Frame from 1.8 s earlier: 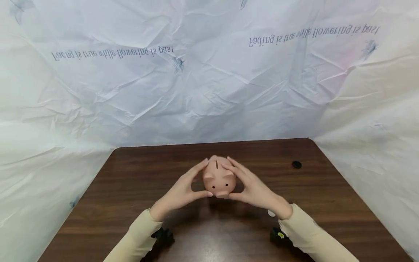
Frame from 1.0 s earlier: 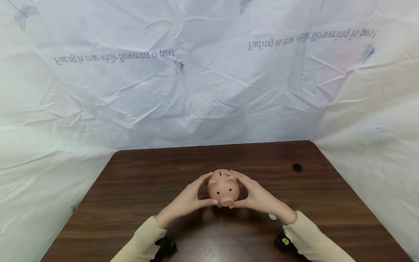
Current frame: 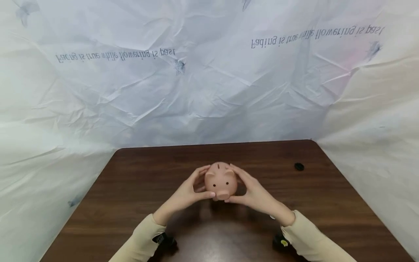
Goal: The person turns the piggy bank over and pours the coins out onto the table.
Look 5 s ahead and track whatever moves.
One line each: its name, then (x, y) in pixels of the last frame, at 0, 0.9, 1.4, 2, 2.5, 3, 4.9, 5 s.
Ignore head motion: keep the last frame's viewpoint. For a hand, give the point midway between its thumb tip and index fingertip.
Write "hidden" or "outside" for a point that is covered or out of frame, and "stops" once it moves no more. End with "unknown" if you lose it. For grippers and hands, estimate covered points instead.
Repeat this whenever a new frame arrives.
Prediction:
pink piggy bank: (221, 181) (226, 174) (223, 184) (222, 170) (220, 180) (221, 170) hidden (224, 171)

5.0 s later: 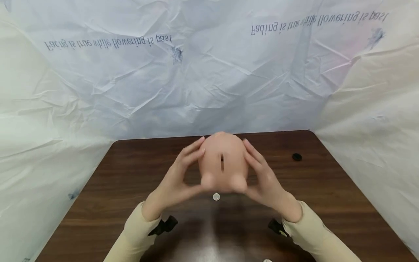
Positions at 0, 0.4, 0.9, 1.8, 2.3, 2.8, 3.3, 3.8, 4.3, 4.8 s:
pink piggy bank: (223, 162) (217, 171) (218, 156) (221, 165) (226, 150) (222, 164) (230, 165) (223, 167) (231, 155) (224, 168)
left hand: (210, 170) (211, 170) (210, 162) (214, 163) (211, 157) (215, 162) (213, 170) (216, 164) (216, 161) (217, 166)
right hand: (238, 168) (227, 172) (231, 162) (230, 163) (239, 154) (232, 161) (248, 169) (232, 164) (246, 161) (233, 167)

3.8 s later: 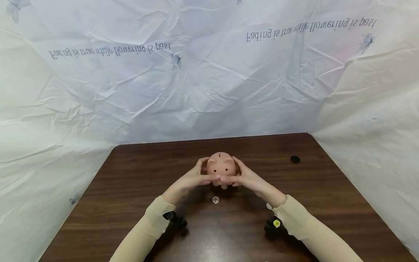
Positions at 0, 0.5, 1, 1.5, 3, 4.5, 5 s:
pink piggy bank: (221, 169) (226, 155) (222, 170) (227, 160) (223, 145) (257, 143) (260, 150)
left hand: (215, 166) (212, 161) (215, 167) (214, 166) (217, 151) (253, 144) (256, 150)
right hand: (230, 166) (240, 161) (231, 169) (242, 168) (235, 153) (269, 147) (270, 152)

